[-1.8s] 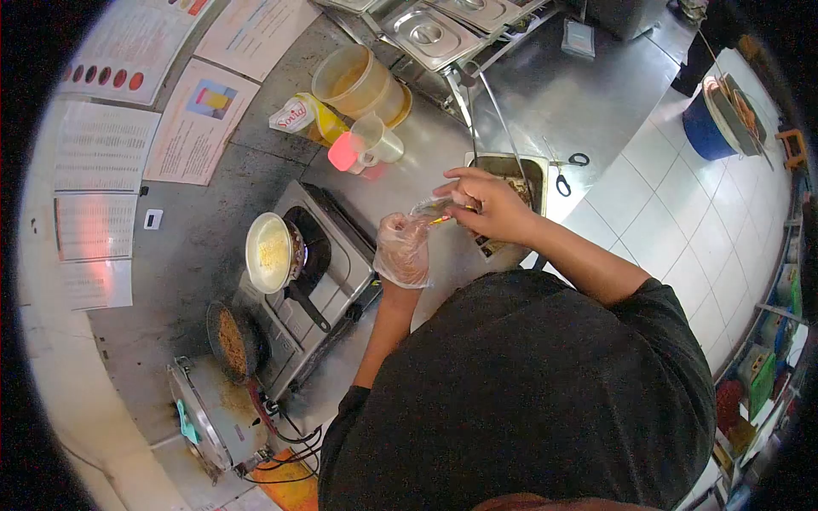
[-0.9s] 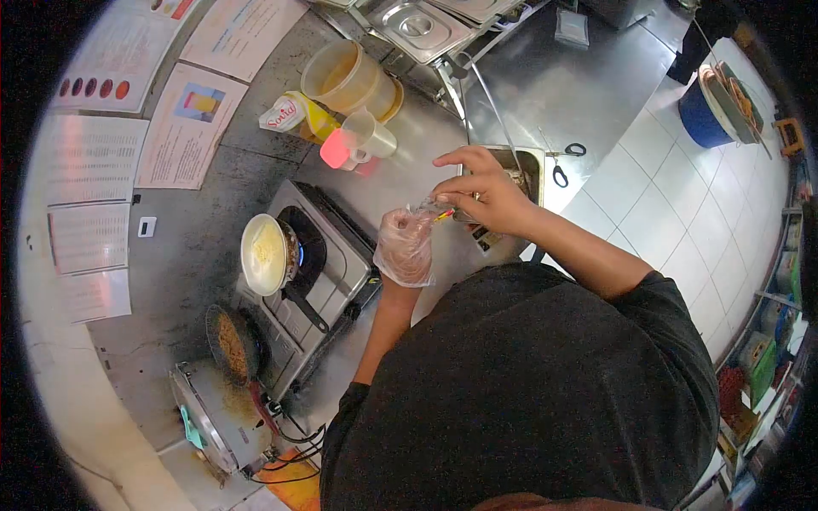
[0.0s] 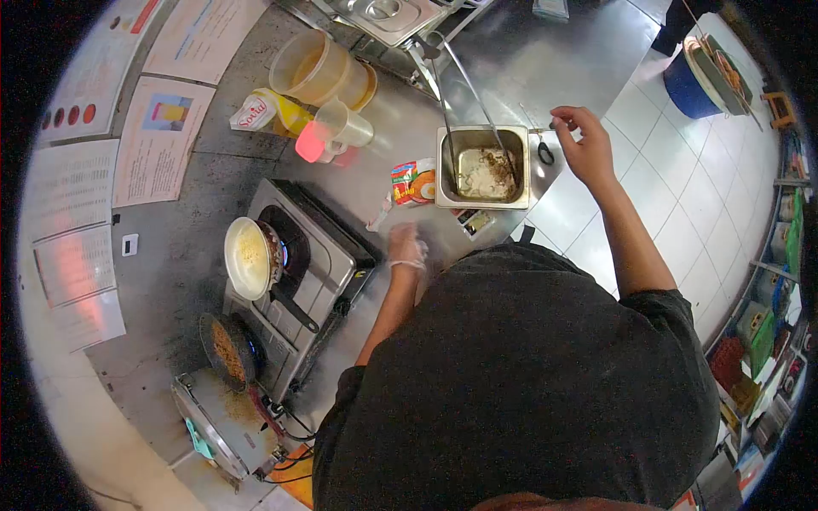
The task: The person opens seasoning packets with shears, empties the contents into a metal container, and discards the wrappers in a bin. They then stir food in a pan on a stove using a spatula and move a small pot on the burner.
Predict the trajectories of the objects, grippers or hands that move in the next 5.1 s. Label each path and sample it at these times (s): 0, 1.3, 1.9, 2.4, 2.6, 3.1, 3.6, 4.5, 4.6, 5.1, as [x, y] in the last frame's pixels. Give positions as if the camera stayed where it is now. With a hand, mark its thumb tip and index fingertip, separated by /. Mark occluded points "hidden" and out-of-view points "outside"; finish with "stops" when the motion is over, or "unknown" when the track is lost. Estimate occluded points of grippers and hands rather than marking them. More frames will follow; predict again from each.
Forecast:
black-handled scissors: [543, 144] [543, 144] [543, 144] [543, 144] [543, 144] [547, 139] [572, 133] [520, 188] [517, 185] [512, 183]
clear sauce and oil sachet strip: [474, 222] [476, 222] [477, 217] [452, 168] [436, 168] [428, 163] [414, 164] [442, 152] stops
left hand: [409, 219]/[412, 218] [464, 215]/[458, 216] [447, 207]/[447, 208] [448, 181]/[456, 189] [437, 182]/[437, 185] [425, 178]/[429, 180] [419, 177]/[425, 177] [435, 174]/[436, 176] stops
right hand: [557, 120]/[556, 112] [473, 209]/[474, 202] [509, 205]/[496, 198] [487, 165]/[480, 154] [519, 123]/[513, 113] [563, 156]/[570, 148] [580, 152]/[587, 146] [515, 213]/[552, 198] stops

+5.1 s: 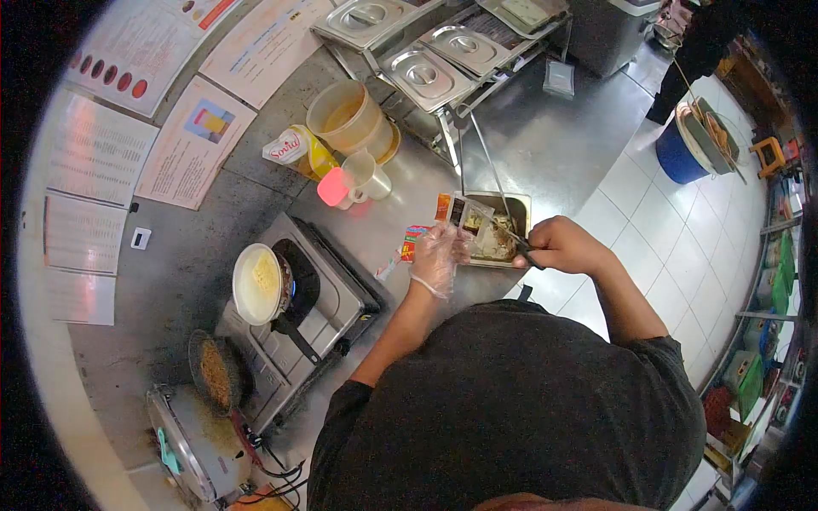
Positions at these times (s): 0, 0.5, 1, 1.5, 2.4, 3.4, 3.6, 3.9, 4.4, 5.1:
black-handled scissors: [519, 241] [514, 245] [516, 245] [512, 242] [515, 238] [542, 212] [553, 203] [549, 205] [555, 215] [555, 215]
clear sauce and oil sachet strip: [464, 213] [474, 223] [484, 225] [482, 220] [486, 215] [518, 204] [505, 198] [485, 223] stops
left hand: [453, 226]/[457, 233] [466, 229]/[471, 239] [473, 229]/[474, 239] [473, 228]/[476, 241] [479, 224]/[479, 240] [517, 203]/[515, 219] [503, 201]/[507, 218] [475, 224]/[471, 228] [476, 233]/[475, 231] [471, 227]/[472, 224]
right hand: [517, 265]/[549, 257] [517, 268]/[552, 264] [518, 266]/[554, 265] [513, 265]/[549, 266] [511, 257]/[545, 259] [534, 221]/[563, 242] [544, 204]/[564, 227] [558, 218]/[569, 213] [498, 236]/[493, 225] [501, 226]/[497, 219]

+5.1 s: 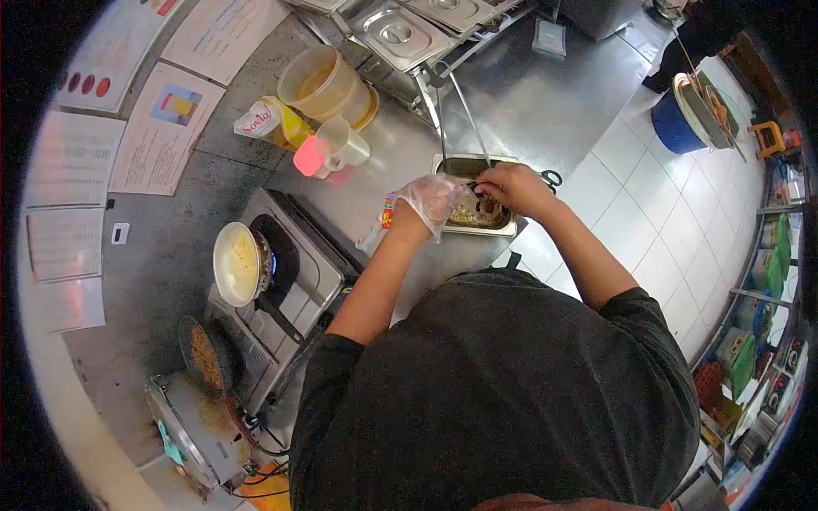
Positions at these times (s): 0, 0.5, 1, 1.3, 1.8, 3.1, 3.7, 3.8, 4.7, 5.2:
colorful instant noodle wrapper: [389, 211] [389, 211] [389, 211] [389, 211] [389, 211] [389, 211] [389, 211] [389, 211] [399, 237] [395, 278]
clear sauce and oil sachet strip: [469, 187] [462, 186] [459, 186] [458, 192] [457, 191] [460, 195] [480, 194] [472, 192] [409, 216] hidden
left hand: [453, 192]/[454, 188] [449, 193]/[452, 187] [445, 190]/[450, 185] [445, 189]/[451, 185] [440, 197]/[448, 188] [444, 201]/[452, 193] [386, 219]/[373, 207] [381, 227]/[365, 221] [393, 256]/[395, 240] [384, 297]/[385, 286]
right hand: [485, 190]/[481, 183] [476, 193]/[473, 185] [467, 190]/[462, 182] [469, 192]/[462, 185] [468, 200]/[465, 193] [474, 204]/[468, 185] [494, 189]/[474, 186] [488, 196]/[472, 188] [415, 219]/[414, 209] [378, 225]/[369, 214]

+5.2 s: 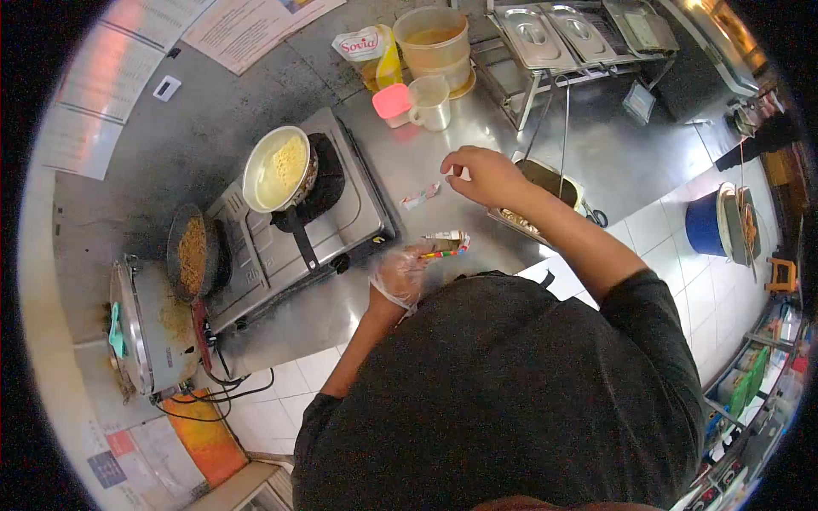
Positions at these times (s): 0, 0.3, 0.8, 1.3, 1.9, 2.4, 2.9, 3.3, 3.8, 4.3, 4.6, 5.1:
colorful instant noodle wrapper: [441, 245] [436, 250] [448, 232] [469, 223] [457, 227] [472, 237] [470, 240] [482, 249] [446, 282] [355, 432] [342, 463] [344, 465]
torn white and red packet strip: [421, 195] [413, 195] [449, 213] hidden hidden hidden hidden hidden hidden hidden hidden hidden
thin clear sachet offcut: hidden hidden hidden hidden [570, 201] [570, 201] [567, 203] [512, 238] hidden hidden hidden hidden
left hand: [425, 259]/[429, 248] [419, 269]/[423, 256] [427, 249]/[429, 242] [448, 233]/[454, 224] [443, 231]/[440, 225] [453, 238]/[451, 232] [445, 247]/[449, 240] [461, 256]/[461, 245] [434, 300]/[435, 282] [364, 433]/[361, 426] [346, 475]/[340, 472] [351, 473]/[348, 473]
right hand: [453, 187]/[446, 174] [436, 195]/[432, 192] [451, 213]/[463, 209] [507, 182]/[507, 167] [557, 235]/[554, 227] [577, 220]/[577, 222] [573, 220]/[573, 220] [520, 242]/[517, 234] [472, 281]/[473, 274] [368, 446]/[364, 437] [324, 456]/[314, 448] [256, 320]/[241, 308]

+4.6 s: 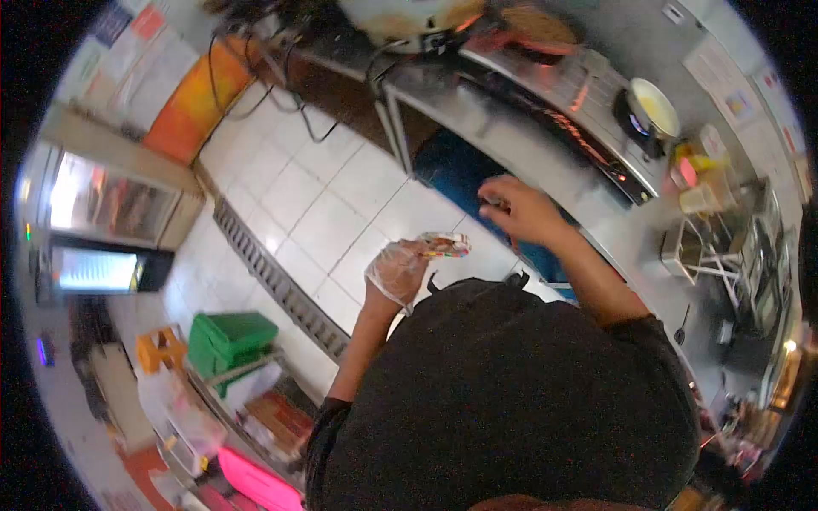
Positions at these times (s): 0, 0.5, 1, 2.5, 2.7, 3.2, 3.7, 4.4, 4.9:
colorful instant noodle wrapper: [442, 244] [386, 253] [385, 244] [306, 359] [295, 331] [226, 353] [249, 307] [197, 323] hidden
left hand: [422, 258]/[420, 249] [381, 267]/[374, 264] [379, 254]/[375, 259] [298, 351]/[308, 360] [289, 324]/[306, 333] [225, 345]/[235, 351] [243, 313]/[251, 309] [201, 323]/[201, 322] [219, 251]/[225, 255]
right hand: [488, 213]/[486, 196] [507, 99]/[510, 81] [509, 93]/[510, 78] [190, 193]/[191, 193] [160, 247]/[160, 250] [170, 264]/[173, 264] [163, 342]/[167, 341] [152, 322]/[157, 328] [171, 315]/[176, 316]

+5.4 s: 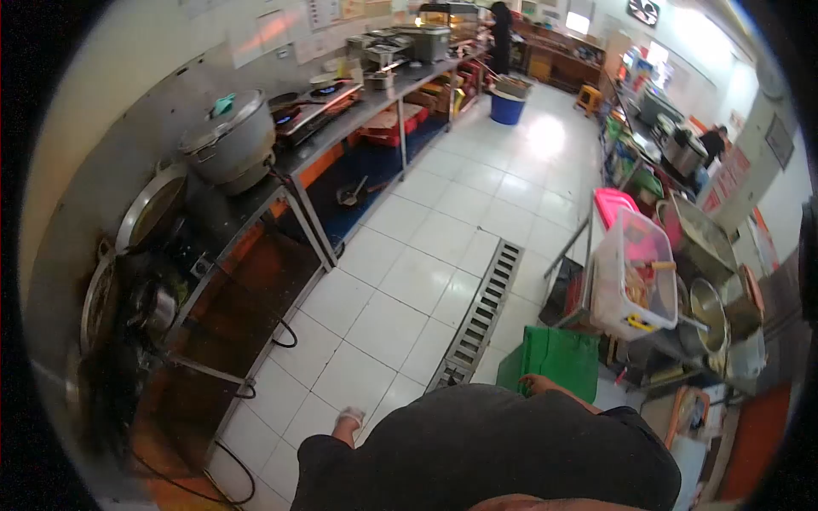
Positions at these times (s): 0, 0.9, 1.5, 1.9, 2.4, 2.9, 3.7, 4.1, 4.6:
left hand: [364, 416]/[360, 416] [400, 314]/[393, 320] [357, 261]/[351, 268] [336, 217]/[331, 224] [357, 224]/[358, 235] [335, 203]/[336, 212] stops
right hand: [520, 389]/[522, 383] [510, 274]/[509, 271] [466, 215]/[466, 217] [416, 157]/[419, 160] [329, 96]/[326, 96] [319, 99]/[321, 100] [317, 86]/[319, 87] [320, 88]/[320, 90] [320, 96]/[321, 96]

